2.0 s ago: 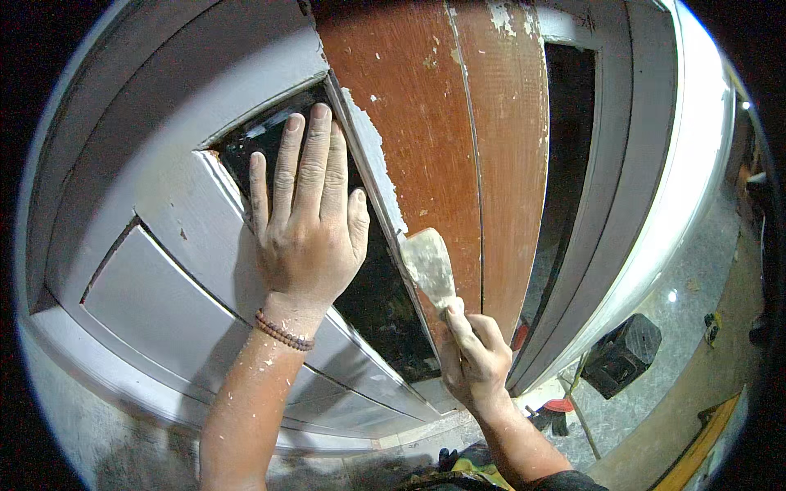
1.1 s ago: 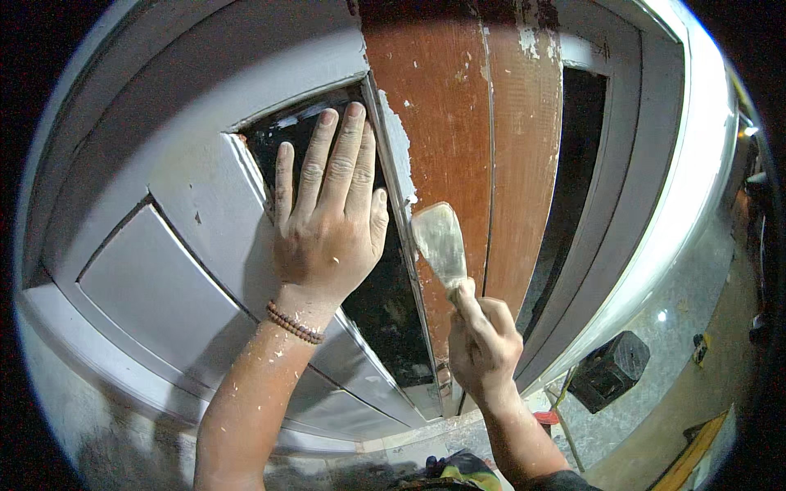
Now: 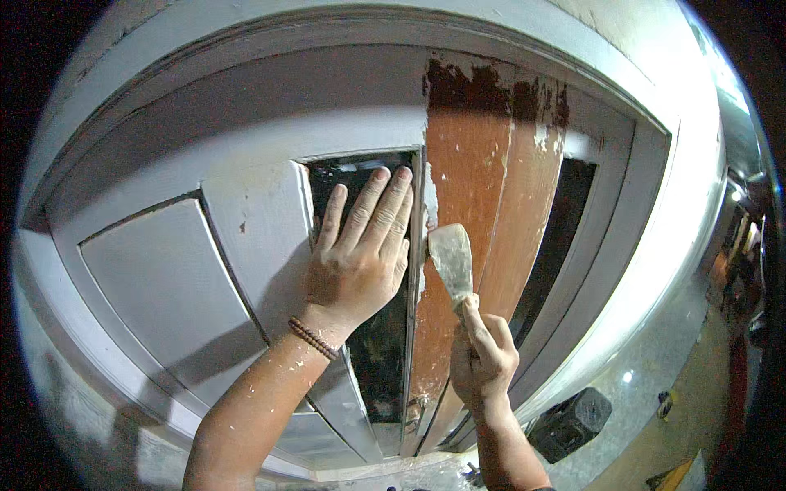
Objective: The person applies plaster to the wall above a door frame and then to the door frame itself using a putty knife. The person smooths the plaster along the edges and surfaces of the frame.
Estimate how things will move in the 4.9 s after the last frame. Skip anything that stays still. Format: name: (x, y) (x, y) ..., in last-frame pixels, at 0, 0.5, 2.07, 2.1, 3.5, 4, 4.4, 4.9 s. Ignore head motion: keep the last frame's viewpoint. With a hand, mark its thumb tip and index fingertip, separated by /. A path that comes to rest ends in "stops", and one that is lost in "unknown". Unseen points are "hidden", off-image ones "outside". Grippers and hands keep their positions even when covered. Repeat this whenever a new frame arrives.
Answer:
metal putty knife: (457, 275) (463, 260) (451, 296) (450, 292) (449, 273) (451, 274) (440, 299) (439, 328)
right hand: (467, 319)/(466, 289) (474, 307)/(471, 277) (459, 337)/(458, 312) (458, 335)/(458, 310) (456, 331)/(458, 309) (459, 334)/(457, 308) (446, 349)/(447, 329) (446, 360)/(445, 342)

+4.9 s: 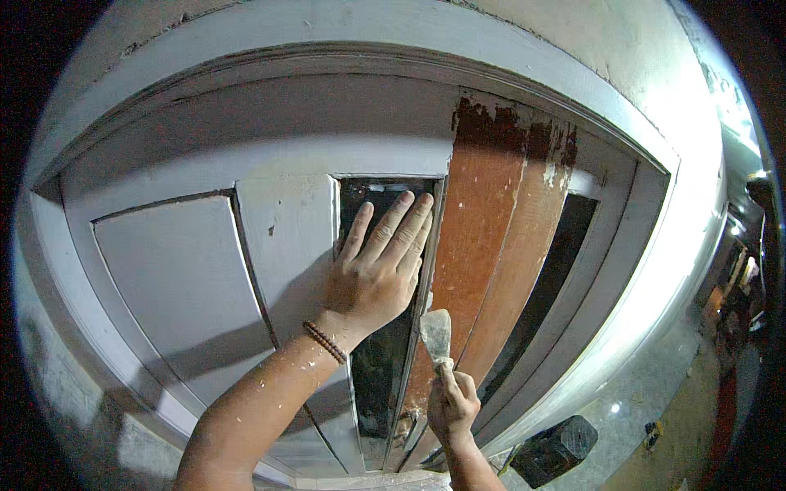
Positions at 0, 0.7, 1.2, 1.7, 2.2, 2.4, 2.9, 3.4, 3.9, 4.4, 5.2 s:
metal putty knife: (438, 344) (442, 341) (438, 344) (439, 330) (436, 344) (431, 341) (423, 330) (423, 338) (418, 336) (410, 332) (457, 267)
left hand: (415, 261)/(427, 216) (414, 260)/(425, 214) (412, 262)/(423, 214) (410, 261)/(420, 212) (410, 258)/(420, 214) (408, 259)/(416, 212) (401, 261)/(407, 211) stops
right hand: (442, 375)/(443, 357) (447, 371)/(449, 354) (443, 382)/(445, 364) (444, 372)/(446, 351) (443, 392)/(443, 367) (435, 384)/(437, 363) (422, 376)/(427, 356) (424, 377)/(430, 357) (421, 376)/(426, 361) (413, 371)/(419, 356) (453, 317)/(465, 282)

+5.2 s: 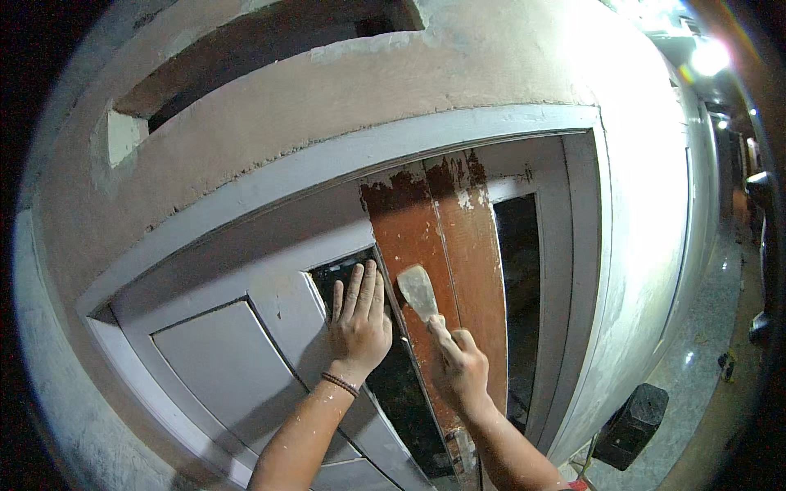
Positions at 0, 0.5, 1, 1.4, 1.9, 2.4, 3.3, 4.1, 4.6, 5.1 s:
metal putty knife: (421, 301) (483, 419) outside outside outside outside (488, 429) (470, 412) (465, 412) (460, 418)
left hand: (383, 308)/(375, 273) (429, 399)/(431, 374) (428, 294)/(421, 248) (450, 393)/(464, 365) (446, 361)/(451, 332) (440, 422)/(455, 402) (457, 461)/(453, 455) (468, 447)/(462, 429) (469, 450)/(461, 430) (451, 420)/(448, 424)
right hand: (435, 339)/(429, 310) (500, 450)/(492, 431) outside outside outside outside (510, 453)/(509, 434) (492, 425)/(488, 413) (487, 429)/(484, 416) (476, 436)/(475, 424)

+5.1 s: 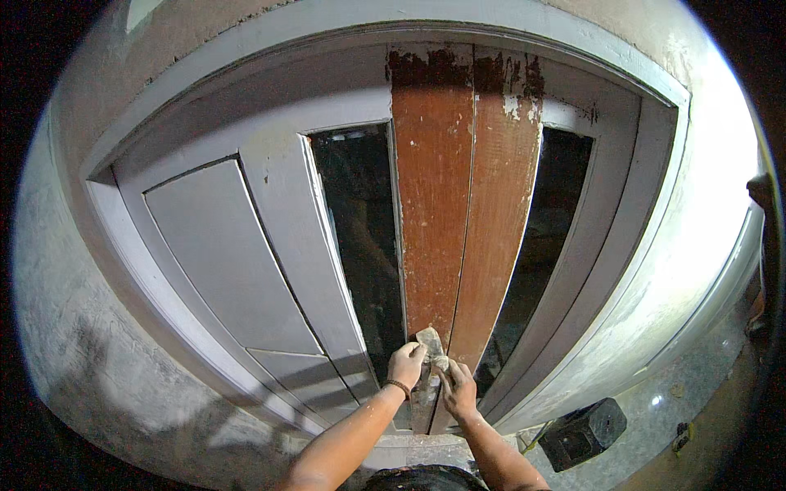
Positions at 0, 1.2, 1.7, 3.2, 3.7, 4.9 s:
metal putty knife: (434, 349) (433, 345) (436, 288) (419, 114) (414, 117) (407, 91)
left hand: (424, 347)/(420, 350) (424, 342)/(424, 351) (404, 280)/(400, 274) (323, 150)/(316, 99) (324, 150)/(316, 100) (325, 145)/(318, 98)
right hand: (441, 373)/(446, 360) (442, 374)/(445, 361) (447, 343)/(452, 304) (430, 188)/(429, 144) (418, 177)/(420, 130) (408, 152)/(411, 109)

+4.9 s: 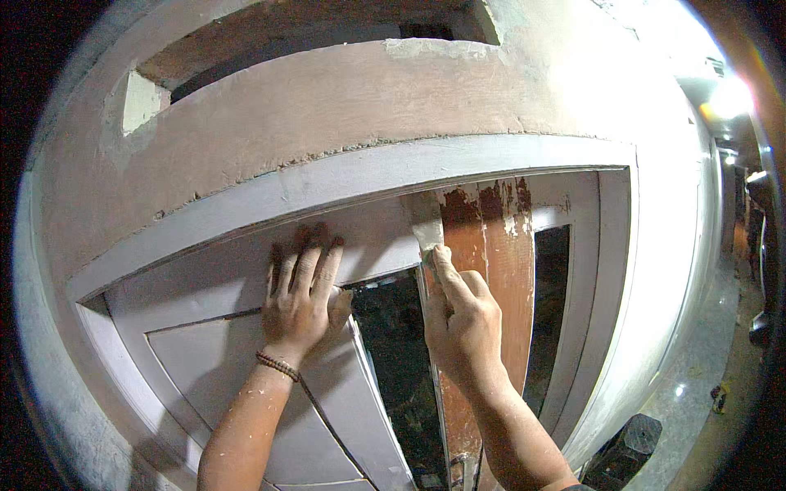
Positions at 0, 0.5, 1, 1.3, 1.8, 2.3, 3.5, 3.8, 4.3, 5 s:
metal putty knife: (429, 233) (434, 270) (434, 264) (435, 268) (441, 287) (441, 292) (427, 241) (427, 233) (427, 236) (459, 249)
right hand: (438, 289)/(436, 250) (447, 336)/(445, 302) (447, 329)/(445, 291) (448, 335)/(447, 298) (455, 342)/(452, 306) (461, 352)/(454, 318) (443, 308)/(441, 266) (440, 295)/(438, 256) (440, 290)/(438, 252) (472, 303)/(470, 268)

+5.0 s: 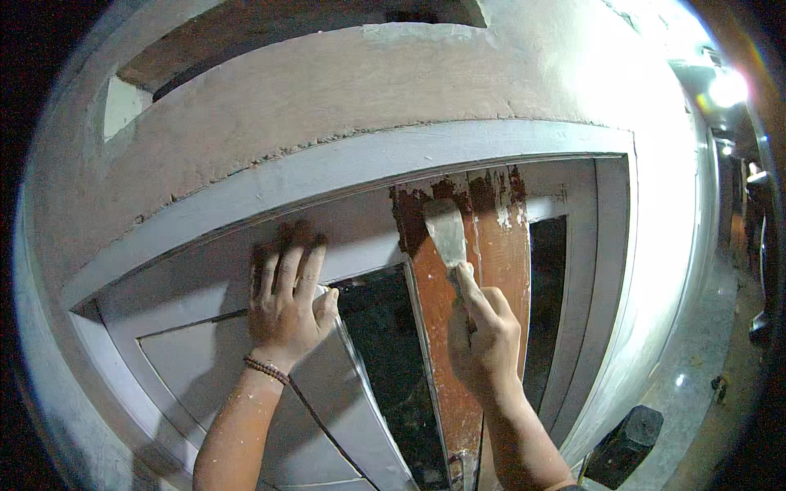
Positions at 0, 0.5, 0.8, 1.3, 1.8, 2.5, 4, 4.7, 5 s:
metal putty knife: (450, 243) (454, 234) (456, 228) (444, 225) (444, 233) (479, 224) (439, 278) (432, 273) (425, 233)
left hand: (332, 292)/(318, 243) (325, 293)/(313, 246) (323, 295)/(309, 249) (321, 298)/(305, 250) (316, 298)/(299, 254) (310, 301)/(292, 256) (326, 296)/(316, 248) (327, 294)/(317, 250) (333, 288)/(325, 243)
right hand: (465, 300)/(461, 263) (474, 292)/(467, 255) (479, 295)/(472, 256) (459, 295)/(459, 249) (460, 300)/(460, 253) (496, 285)/(493, 244) (476, 329)/(457, 296) (461, 330)/(447, 294) (460, 294)/(442, 257)

